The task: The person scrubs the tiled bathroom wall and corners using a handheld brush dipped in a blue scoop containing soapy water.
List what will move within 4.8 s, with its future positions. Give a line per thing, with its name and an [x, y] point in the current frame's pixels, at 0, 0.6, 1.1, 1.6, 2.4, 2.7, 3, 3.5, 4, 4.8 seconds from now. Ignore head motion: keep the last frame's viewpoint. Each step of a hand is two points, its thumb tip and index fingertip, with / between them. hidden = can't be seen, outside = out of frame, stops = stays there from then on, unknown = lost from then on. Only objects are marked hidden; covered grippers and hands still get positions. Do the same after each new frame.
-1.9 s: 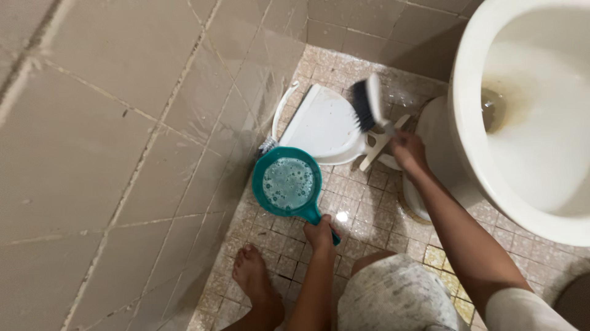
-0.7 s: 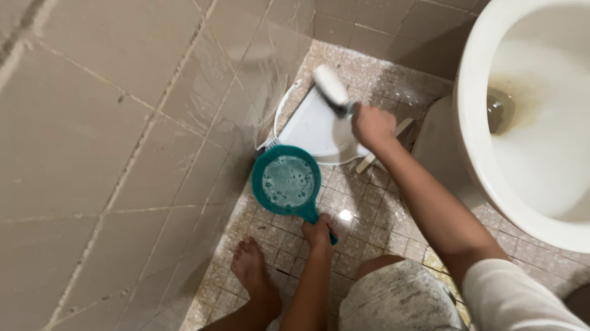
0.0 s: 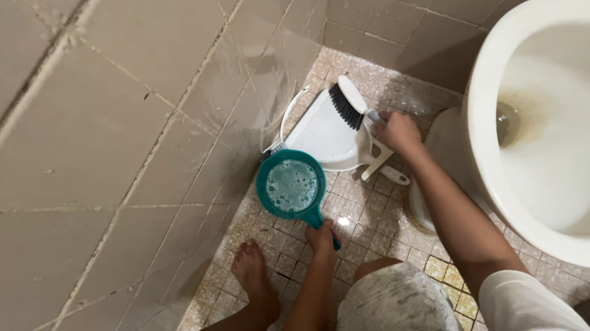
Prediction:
white hand brush with dark bristles: [352, 103] [335, 124] [347, 117] [385, 114] [298, 183] [282, 132] [257, 28] outside outside [246, 64]
teal plastic water scoop: [291, 186] [292, 186] [291, 186] [291, 179] [298, 172] [288, 169] [283, 163] [242, 179] [245, 174] [257, 168]
left hand: [330, 219]/[328, 224] [328, 219]/[327, 226] [328, 219]/[325, 225] [327, 216]/[323, 221] [326, 214]/[325, 219] [313, 212]/[312, 216] [309, 207]/[307, 211] [248, 229]/[231, 215] [265, 218]/[263, 223] [194, 274]/[199, 280]
right hand: [375, 126]/[375, 116] [364, 146]/[365, 139] [369, 143]/[372, 144] [396, 157]/[394, 157] [332, 188]/[327, 182] [343, 155]/[334, 146] [283, 128]/[295, 89] [224, 131]/[243, 96] [212, 108]/[233, 80] [239, 147]/[255, 130]

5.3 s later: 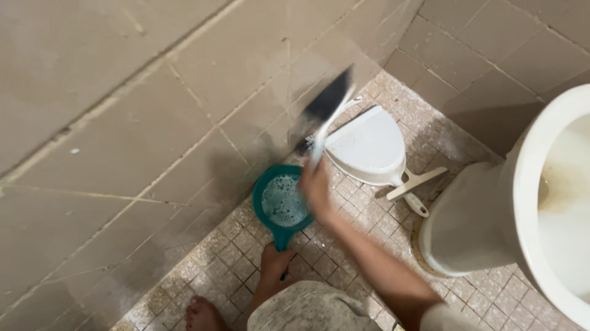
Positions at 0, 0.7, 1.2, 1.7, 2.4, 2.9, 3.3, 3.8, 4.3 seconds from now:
white hand brush with dark bristles: [330, 107] [338, 93] [353, 81] [344, 91] [373, 71] [350, 97] [354, 103] [384, 50] [376, 37]
teal plastic water scoop: [284, 200] [281, 201] [292, 199] [297, 197] [313, 200] [308, 203] [306, 202] [311, 204] [310, 204]
left hand: [252, 261]/[252, 265] [287, 253]/[285, 258] [299, 250]/[296, 254] [300, 247]/[295, 249] [314, 251]/[309, 255] [309, 256]/[305, 257] [312, 254]/[307, 257] [314, 253]/[304, 254] [249, 261]/[243, 260]
right hand: [309, 157]/[308, 154] [314, 139]/[321, 135] [326, 135]/[337, 127] [322, 141]/[345, 127] [351, 120]/[367, 105] [332, 173]/[352, 152] [320, 185]/[355, 158] [345, 131]/[375, 108] [340, 130]/[371, 106]

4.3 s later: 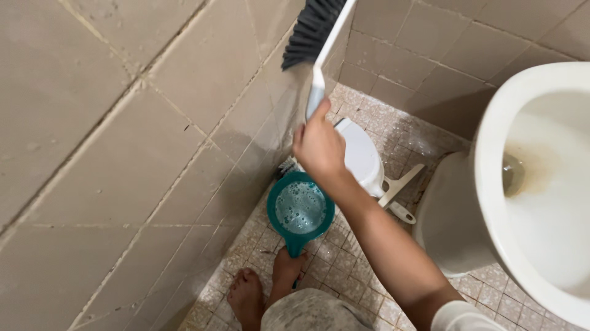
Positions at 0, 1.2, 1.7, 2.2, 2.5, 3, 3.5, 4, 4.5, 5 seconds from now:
white hand brush with dark bristles: [319, 40] [302, 39] outside outside [312, 63] [335, 51] [333, 66] [357, 3] [359, 21] [341, 69]
left hand: [250, 275]/[245, 275] [249, 269]/[247, 271] [252, 270]/[247, 267] [249, 270]/[244, 269] [252, 270]/[249, 279] [253, 265]/[245, 266] [322, 248]/[307, 245] [318, 248]/[303, 244] [316, 245]/[301, 240] [321, 245]/[302, 239]
right hand: [304, 137]/[331, 107] [295, 141]/[312, 120] [303, 96]/[327, 64] [309, 80]/[330, 55] [305, 146]/[324, 122] [324, 137]/[344, 112] [332, 147]/[347, 120] [345, 95]/[363, 68] [345, 106]/[363, 89] [336, 134]/[350, 112]

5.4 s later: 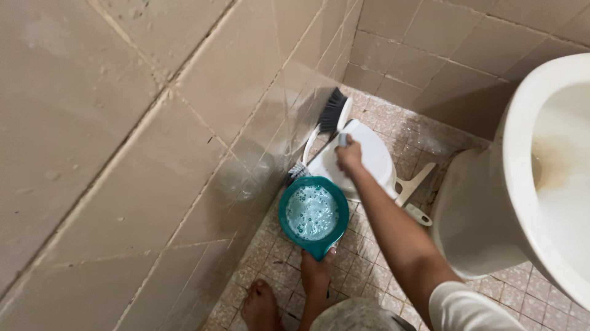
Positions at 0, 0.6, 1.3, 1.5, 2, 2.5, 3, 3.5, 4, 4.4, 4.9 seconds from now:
white hand brush with dark bristles: [337, 114] [330, 120] [345, 101] [343, 104] [347, 96] [317, 219] [304, 213] [355, 69] [340, 102] [354, 76] [360, 71]
right hand: [338, 147]/[349, 133] [334, 153]/[342, 135] [346, 128]/[353, 114] [343, 140]/[351, 121] [348, 129]/[356, 109] [351, 257]/[345, 235] [343, 240]/[333, 234] [342, 121]/[362, 100] [338, 127]/[348, 109] [353, 116]/[365, 99] [347, 120]/[362, 105]

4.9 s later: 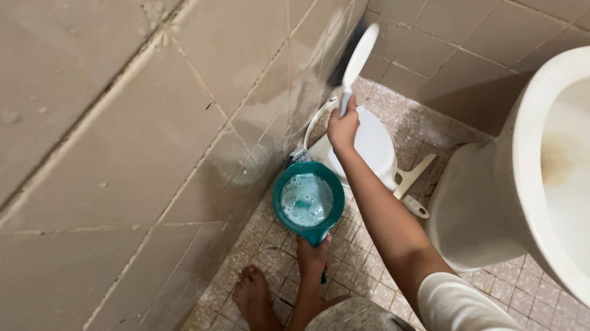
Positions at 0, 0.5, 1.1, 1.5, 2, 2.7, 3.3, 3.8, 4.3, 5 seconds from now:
white hand brush with dark bristles: [355, 61] [344, 72] [342, 84] [342, 81] [351, 87] [324, 101] [330, 99] [302, 140] [289, 213] [285, 149]
teal plastic water scoop: [308, 198] [307, 197] [305, 197] [304, 196] [301, 196] [303, 193] [308, 195] [294, 199] [270, 213] [274, 210]
left hand: [329, 236]/[312, 238] [326, 234]/[310, 236] [327, 235]/[307, 234] [326, 233]/[309, 235] [324, 231]/[306, 234] [323, 230]/[306, 230] [326, 231]/[310, 233] [313, 234]/[297, 236] [281, 252]/[266, 242] [285, 251]/[272, 244]
right hand: [340, 109]/[356, 95] [335, 115]/[352, 100] [339, 114]/[349, 103] [332, 118]/[338, 106] [325, 128]/[340, 116] [319, 140]/[331, 124] [323, 133]/[332, 120] [315, 167]/[320, 148] [330, 224]/[319, 211] [299, 188]/[298, 186]

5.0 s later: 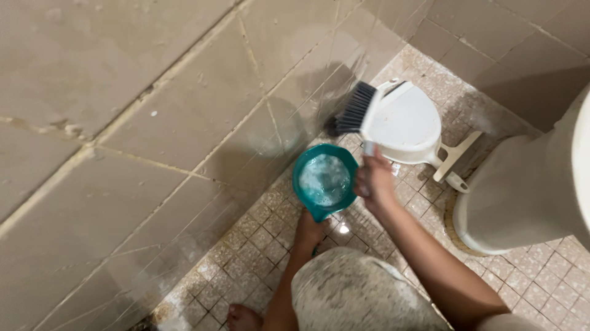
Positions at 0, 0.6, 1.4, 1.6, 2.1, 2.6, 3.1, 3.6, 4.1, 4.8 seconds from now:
white hand brush with dark bristles: [361, 114] [332, 144] [337, 121] [299, 162] [289, 170] [320, 157] [338, 122] [366, 105] [364, 112] [388, 171]
teal plastic water scoop: [325, 178] [319, 187] [307, 200] [304, 204] [304, 206] [317, 202] [305, 207] [320, 198] [324, 188] [327, 201]
left hand: [328, 220]/[316, 212] [275, 270]/[265, 270] [221, 316]/[217, 325] [218, 316]/[216, 325] [216, 316]/[218, 325] [214, 317]/[217, 325] [312, 247]/[295, 241] [312, 251]/[299, 246] [310, 255]/[301, 252] [322, 251]/[318, 250]
right hand: [367, 155]/[364, 154] [323, 189]/[338, 165] [313, 154]/[326, 143] [303, 187]/[303, 175] [313, 175]/[313, 176] [344, 163]/[337, 161] [344, 135]/[342, 138] [366, 132]/[364, 130] [373, 141]/[375, 130] [410, 211]/[413, 189]

